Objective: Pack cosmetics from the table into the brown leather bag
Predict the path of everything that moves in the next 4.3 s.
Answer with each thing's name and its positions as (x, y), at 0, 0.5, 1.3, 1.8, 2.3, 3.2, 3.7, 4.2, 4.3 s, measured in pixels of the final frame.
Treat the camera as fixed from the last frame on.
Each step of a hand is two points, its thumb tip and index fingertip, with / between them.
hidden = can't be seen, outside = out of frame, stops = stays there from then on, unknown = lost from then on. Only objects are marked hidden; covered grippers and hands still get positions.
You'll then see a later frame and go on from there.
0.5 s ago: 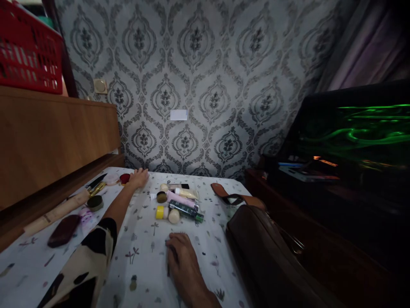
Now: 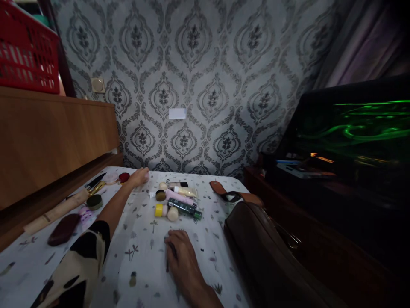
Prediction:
round pink jar: (146, 176) (139, 183) (141, 202) (146, 218) (155, 244) (176, 294) (194, 263) (191, 270) (191, 271)
left hand: (149, 178)/(148, 173) (143, 181)/(140, 179) (146, 194)/(143, 195) (147, 203)/(144, 208) (160, 226)/(157, 230) (178, 303)/(179, 254) (202, 257)/(189, 239) (186, 235)/(191, 237) (185, 234)/(192, 238)
right hand: (172, 245)/(163, 243) (171, 244)/(163, 245) (170, 246)/(162, 245) (172, 244)/(165, 237) (175, 231)/(168, 233) (186, 270)/(179, 254) (187, 263)/(186, 251) (179, 288)/(186, 249) (180, 288)/(186, 250)

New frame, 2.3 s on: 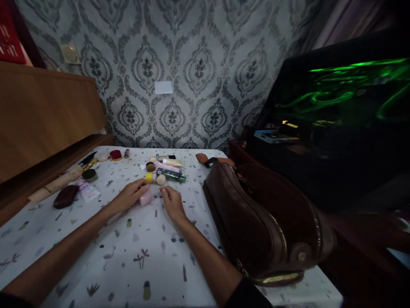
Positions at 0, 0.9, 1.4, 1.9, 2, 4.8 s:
round pink jar: (146, 198) (163, 224) (176, 206) (174, 211) (174, 211) (273, 186)
left hand: (149, 185)/(149, 189) (166, 231)/(166, 204) (181, 200)/(175, 194) (169, 187)/(176, 192) (168, 186)/(176, 191) (249, 176)/(244, 171)
right hand: (163, 189)/(158, 192) (169, 208)/(165, 201) (170, 206)/(171, 200) (165, 221)/(171, 199) (166, 222)/(171, 200) (255, 193)/(264, 172)

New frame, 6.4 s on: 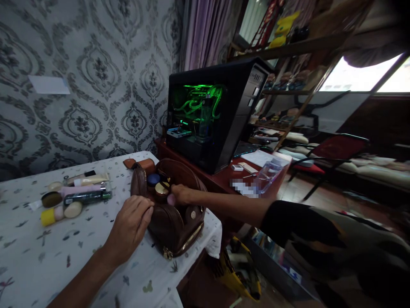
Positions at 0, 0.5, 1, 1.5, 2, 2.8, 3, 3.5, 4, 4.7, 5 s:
left hand: (152, 209)/(157, 209) (151, 210)/(158, 208) (151, 211)/(157, 208) (151, 210)/(157, 207) (150, 212)/(156, 207) (151, 211)/(156, 209) (151, 212)/(156, 208) (150, 212)/(156, 209) (151, 211)/(158, 205) (143, 212)/(150, 192) (116, 195)/(116, 181)
right hand: (177, 211)/(171, 197) (174, 213)/(170, 199) (159, 203)/(168, 195) (157, 200)/(168, 193) (163, 204)/(170, 195) (169, 206)/(173, 201) (169, 207)/(173, 202) (170, 203)/(172, 196) (168, 193)/(162, 193) (141, 234)/(126, 233) (122, 252)/(106, 257)

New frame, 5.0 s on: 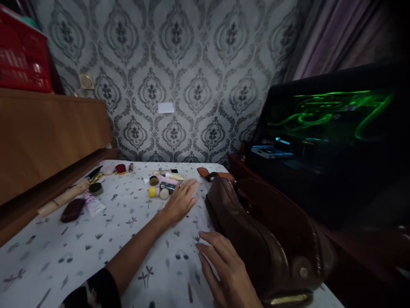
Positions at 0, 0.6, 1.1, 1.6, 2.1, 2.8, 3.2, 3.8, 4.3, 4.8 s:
red and gold jar: (120, 169) (120, 169) (120, 169) (120, 169) (120, 169) (125, 167) (125, 168) (130, 178) (136, 190) (131, 205)
left hand: (197, 197)/(199, 185) (144, 179)/(142, 174) (125, 172)/(120, 170) (126, 169)/(123, 168) (116, 170)/(115, 164) (128, 167)/(123, 164) (129, 170)/(126, 166) unknown
right hand: (207, 253)/(194, 247) (155, 222)/(148, 222) (149, 224)/(143, 225) (149, 223)/(143, 224) (149, 223)/(143, 225) (149, 225)/(143, 225) (149, 224)/(143, 224) (148, 225)/(142, 225) (153, 216)/(147, 217) (155, 211)/(152, 215)

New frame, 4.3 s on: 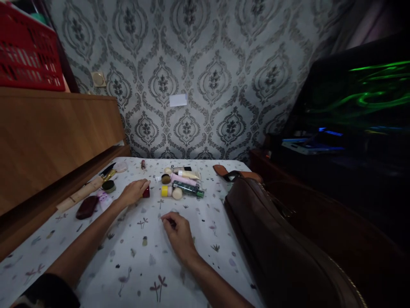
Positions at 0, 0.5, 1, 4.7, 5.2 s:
red and gold jar: (146, 192) (141, 209) (138, 226) hidden hidden
left hand: (149, 183)/(147, 189) (151, 192)/(150, 200) (150, 206)/(152, 209) unknown

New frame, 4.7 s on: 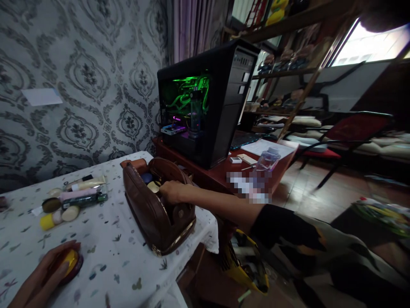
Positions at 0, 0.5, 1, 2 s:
red and gold jar: hidden hidden (77, 259) (107, 206)

